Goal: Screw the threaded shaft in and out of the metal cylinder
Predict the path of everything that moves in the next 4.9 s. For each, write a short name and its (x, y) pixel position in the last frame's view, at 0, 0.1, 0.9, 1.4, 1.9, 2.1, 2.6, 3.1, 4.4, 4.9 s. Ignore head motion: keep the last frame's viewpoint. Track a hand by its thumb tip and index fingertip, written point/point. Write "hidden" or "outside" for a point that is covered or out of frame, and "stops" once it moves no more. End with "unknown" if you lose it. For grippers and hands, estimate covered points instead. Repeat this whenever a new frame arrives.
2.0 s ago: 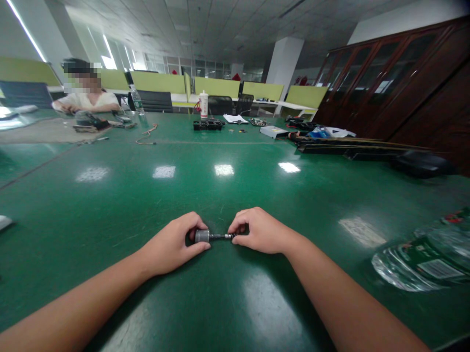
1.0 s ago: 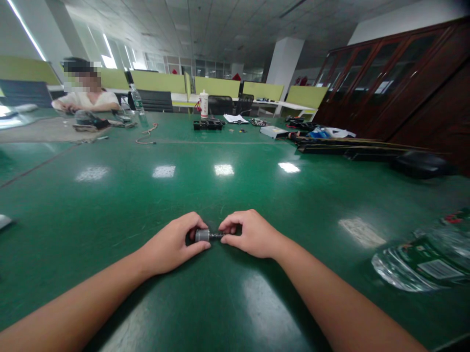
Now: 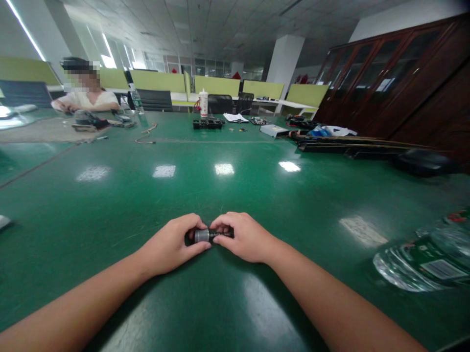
black coil spring: (222, 233) (222, 234) (222, 235) (224, 235) (226, 235) (228, 235) (231, 235) (235, 234) (242, 230) (241, 231)
right hand: (216, 240)/(210, 233) (215, 240)/(211, 236) (215, 242)/(211, 238) (218, 242)/(214, 238) (222, 242)/(218, 238) (222, 241)/(218, 238) (226, 240)/(222, 237) (229, 240)/(224, 237) (239, 237)/(233, 235) (232, 239)/(227, 235)

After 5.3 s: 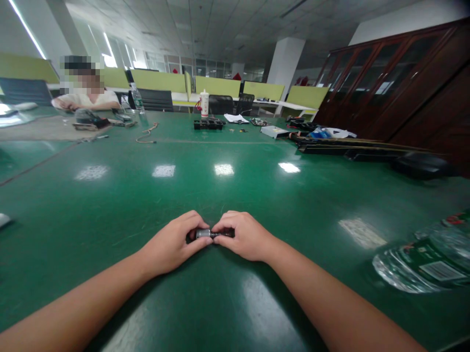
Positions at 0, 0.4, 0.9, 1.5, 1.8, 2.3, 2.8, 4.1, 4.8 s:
black coil spring: (223, 233) (223, 234) (223, 233) (224, 234) (225, 235) (226, 235) (228, 234) (246, 227) (224, 231)
right hand: (215, 240)/(211, 237) (216, 242)/(211, 234) (219, 241)/(212, 233) (219, 241)/(214, 237) (221, 241)/(215, 237) (223, 241)/(217, 238) (227, 241)/(221, 237) (241, 234)/(236, 230) (216, 240)/(212, 234)

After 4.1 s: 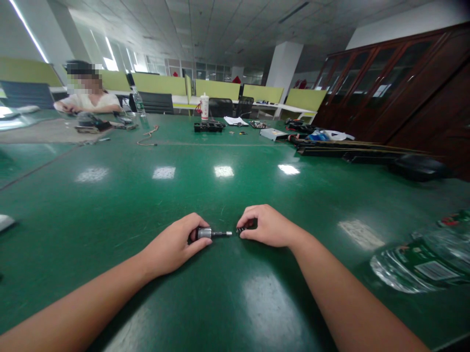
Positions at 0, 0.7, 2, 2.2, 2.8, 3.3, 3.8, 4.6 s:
black coil spring: (247, 228) (225, 232) (226, 231) (226, 232) (227, 233) (229, 233) (230, 233) (235, 234)
right hand: (242, 235)/(237, 231) (218, 240)/(214, 235) (220, 238)/(215, 232) (218, 238)/(214, 233) (221, 240)/(217, 236) (223, 239)/(219, 236) (226, 240)/(221, 237) (232, 240)/(227, 236)

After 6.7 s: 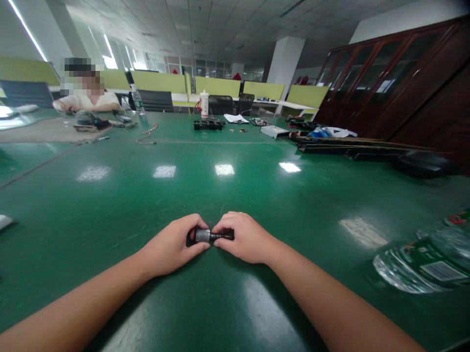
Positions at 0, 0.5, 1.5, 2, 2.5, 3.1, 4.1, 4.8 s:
black coil spring: (223, 236) (225, 236) (229, 236) (233, 235) (236, 234) (239, 234) stops
right hand: (215, 243)/(212, 239) (218, 243)/(215, 239) (224, 242)/(219, 238) (228, 242)/(223, 239) (231, 242)/(226, 239) (232, 242)/(228, 239) (233, 242)/(229, 239) (238, 240)/(232, 236)

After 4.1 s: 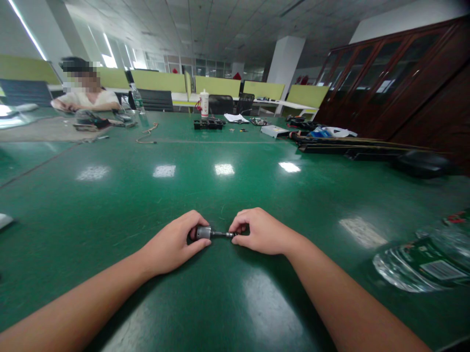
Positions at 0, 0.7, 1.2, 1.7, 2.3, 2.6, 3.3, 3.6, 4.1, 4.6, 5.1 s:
black coil spring: (241, 232) (243, 230) (225, 232) (225, 232) (226, 232) (227, 233) (230, 233) (233, 232) (237, 232) (240, 231) (246, 226)
right hand: (235, 241)/(230, 237) (239, 239)/(233, 235) (215, 241)/(211, 235) (217, 239)/(213, 234) (219, 240)/(215, 235) (221, 240)/(217, 236) (225, 240)/(221, 236) (227, 239)/(223, 235) (230, 238)/(226, 236) (232, 238)/(228, 235) (243, 233)/(238, 231)

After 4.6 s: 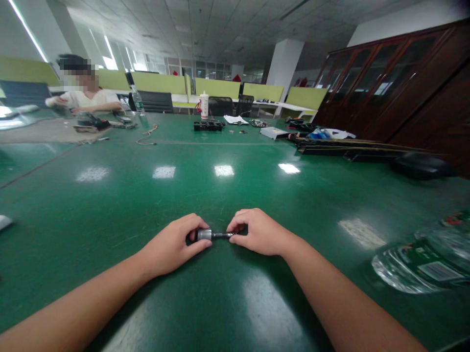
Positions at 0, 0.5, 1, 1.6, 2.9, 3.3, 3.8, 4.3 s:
black coil spring: (239, 232) (246, 228) (243, 230) (225, 232) (227, 235) (230, 235) (232, 235) (233, 235)
right hand: (232, 239)/(228, 236) (242, 235)/(237, 232) (240, 238)/(234, 235) (217, 240)/(213, 234) (221, 241)/(217, 238) (224, 241)/(220, 239) (227, 240)/(222, 238) (227, 242)/(222, 239)

